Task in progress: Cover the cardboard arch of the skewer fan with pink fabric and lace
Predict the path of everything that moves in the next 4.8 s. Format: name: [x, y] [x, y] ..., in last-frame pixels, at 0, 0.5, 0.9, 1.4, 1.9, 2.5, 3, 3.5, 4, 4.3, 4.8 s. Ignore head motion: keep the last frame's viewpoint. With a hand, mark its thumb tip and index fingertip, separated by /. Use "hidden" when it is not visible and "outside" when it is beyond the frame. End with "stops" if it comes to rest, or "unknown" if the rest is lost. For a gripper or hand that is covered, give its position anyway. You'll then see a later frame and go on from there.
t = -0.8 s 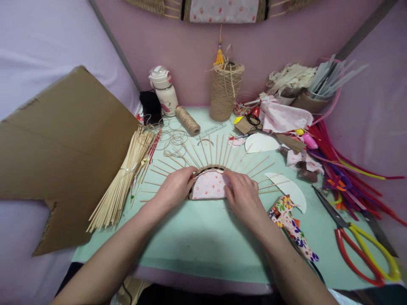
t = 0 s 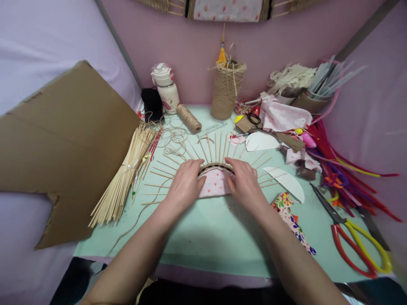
floral hot glue gun: [288, 217] [288, 217] [288, 217] [288, 217] [287, 217] [288, 197] [244, 172] [241, 168] [239, 167] stops
left hand: [210, 175]/[212, 163] [214, 168]/[217, 160] [211, 167]/[216, 157] [217, 166]/[225, 154] [219, 163]/[226, 152] [224, 157]/[234, 149] [226, 157]/[234, 150] [227, 157]/[234, 150] [224, 157]/[232, 150] [217, 159]/[227, 152] [214, 160]/[223, 151]
right hand: [237, 174]/[231, 160] [229, 166]/[223, 156] [233, 167]/[228, 155] [292, 216]/[291, 205] [288, 224]/[296, 205] [280, 206]/[282, 214] [244, 180]/[256, 188] [244, 176]/[258, 190] [241, 175]/[255, 190] [238, 174]/[257, 190] [237, 174]/[256, 190]

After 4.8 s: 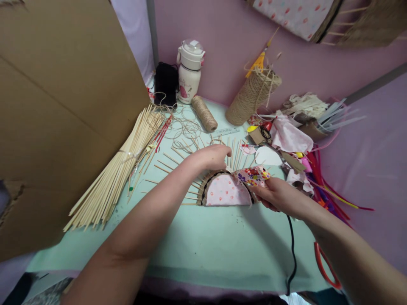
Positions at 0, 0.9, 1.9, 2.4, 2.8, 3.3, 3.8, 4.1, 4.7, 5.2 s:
skewer fan with pink fabric arch: [226, 184] [226, 184] [226, 184] [226, 184] [226, 184] [226, 184] [226, 184] [226, 184] [226, 184] [218, 184]
floral hot glue gun: [255, 177] [252, 176] [244, 174] [241, 175] [240, 175] [238, 177] [261, 187] [295, 228] [291, 232] [292, 237]
cream lace strip: [230, 170] [229, 169] [226, 169] [223, 168] [222, 168] [222, 169] [224, 169] [227, 170] [229, 173] [223, 174]
left hand: [229, 164]/[237, 156] [228, 162]/[235, 155] [226, 164]/[233, 156] [224, 162]/[231, 154] [221, 164]/[232, 156] [221, 163]/[231, 155] [221, 163]/[231, 156] [222, 159]/[230, 159] [219, 168]/[220, 172] [217, 179]/[220, 178]
right hand: [256, 184]/[274, 204] [252, 185]/[269, 203] [248, 184]/[266, 203] [243, 185]/[261, 204] [240, 186]/[260, 205] [238, 188]/[258, 205] [256, 200]/[281, 227] [299, 235]/[299, 235] [295, 230]/[300, 207] [228, 205]/[236, 180]

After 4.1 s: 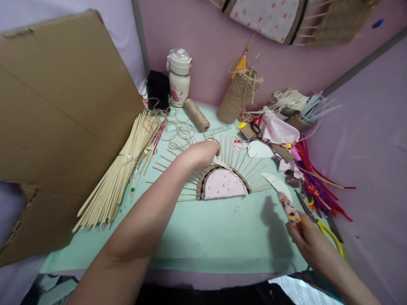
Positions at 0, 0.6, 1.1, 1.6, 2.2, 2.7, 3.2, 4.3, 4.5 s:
floral hot glue gun: [291, 214] [285, 217] [287, 223] stops
left hand: [217, 156]/[224, 155] [215, 164]/[217, 168] [213, 174]/[217, 174] [214, 181]/[218, 172] [221, 172]/[228, 160] [224, 163]/[229, 157] [216, 172]/[227, 162] [220, 176]/[232, 162] [221, 174]/[230, 160]
right hand: [293, 218]/[294, 219] [287, 213]/[291, 192] [226, 198]/[232, 174] [228, 194]/[235, 174] [239, 169]/[235, 161] [241, 167]/[239, 159] [238, 170]/[234, 161] [239, 174]/[238, 161] [241, 173]/[243, 160]

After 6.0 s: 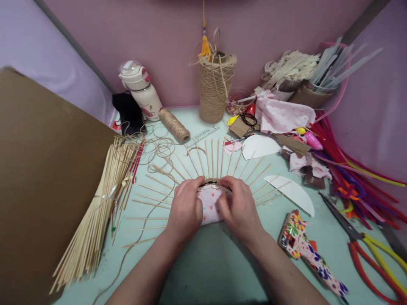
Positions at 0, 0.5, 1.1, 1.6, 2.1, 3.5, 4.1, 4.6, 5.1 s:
skewer fan with pink fabric arch: [210, 200] [203, 202] [205, 204] [205, 204] [207, 206] [208, 203] [216, 198] [221, 198] [213, 201]
cream lace strip: [211, 187] [202, 190] [195, 196] [195, 196] [196, 198] [206, 192] [219, 189] [224, 188] [212, 189]
left hand: [201, 197]/[212, 179] [193, 199]/[195, 184] [189, 208]/[194, 191] [192, 210]/[198, 194] [194, 206]/[201, 193] [201, 213]/[206, 186] [211, 207]/[220, 180] [216, 202]/[229, 181] [195, 226]/[198, 206]
right hand: [232, 193]/[227, 183] [224, 195]/[220, 183] [214, 202]/[204, 190] [214, 202]/[203, 190] [212, 202]/[201, 189] [222, 201]/[218, 180] [247, 203]/[254, 184] [242, 206]/[240, 190] [239, 209]/[239, 187]

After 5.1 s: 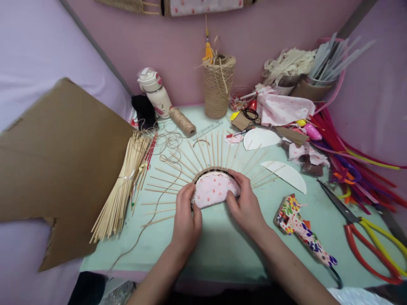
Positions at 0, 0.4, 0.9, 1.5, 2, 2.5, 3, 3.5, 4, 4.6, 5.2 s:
skewer fan with pink fabric arch: [214, 184] [212, 188] [209, 192] [210, 193] [209, 187] [207, 188] [205, 190] [209, 186] [210, 191] stops
floral hot glue gun: [300, 228] [300, 228] [300, 228] [300, 228] [300, 228] [300, 228] [300, 228] [296, 224] [303, 226] [213, 194] [203, 184]
cream lace strip: [214, 174] [211, 177] [208, 181] [207, 183] [207, 177] [199, 182] [194, 185] [208, 175] [205, 178] [202, 178] [198, 178]
left hand: [198, 204]/[201, 187] [199, 198]/[197, 180] [196, 206]/[192, 190] [204, 214]/[202, 199] [201, 202]/[196, 184] [202, 202]/[198, 187] [202, 203]/[197, 184] [197, 192]/[197, 177] [191, 176]/[194, 160] [195, 169]/[200, 159] [195, 167]/[199, 160]
right hand: [237, 191]/[238, 172] [236, 192]/[236, 173] [235, 193]/[235, 174] [233, 194]/[233, 174] [233, 194]/[237, 173] [213, 184]/[201, 169] [210, 187]/[196, 178] [300, 229]/[311, 209] [315, 241]/[314, 223] [206, 196]/[229, 203] [201, 184]/[223, 192]

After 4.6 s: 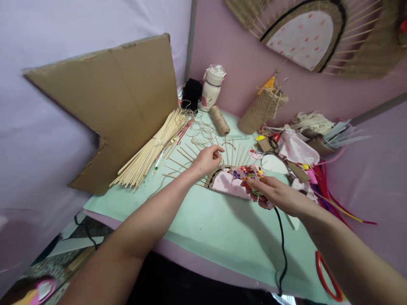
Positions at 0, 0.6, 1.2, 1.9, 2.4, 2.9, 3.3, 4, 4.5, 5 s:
floral hot glue gun: [254, 180] [242, 170] [240, 169] [239, 168] [238, 171] [235, 175] [233, 178] [288, 222] [285, 234] [289, 242]
left hand: [225, 158]/[231, 152] [227, 156]/[231, 152] [226, 157]/[231, 152] [226, 157]/[231, 152] [226, 157]/[231, 152] [226, 158]/[231, 153] [226, 157]/[231, 153] [224, 156]/[230, 151] [219, 169]/[224, 171] [221, 169]/[222, 172]
right hand: [252, 178]/[257, 194] [242, 169]/[251, 184] [239, 168]/[249, 182] [238, 170]/[247, 184] [237, 171]/[245, 185] [235, 174]/[248, 189] [233, 178]/[246, 192] [285, 229]/[292, 235] [277, 225]/[286, 206] [230, 188]/[230, 173]

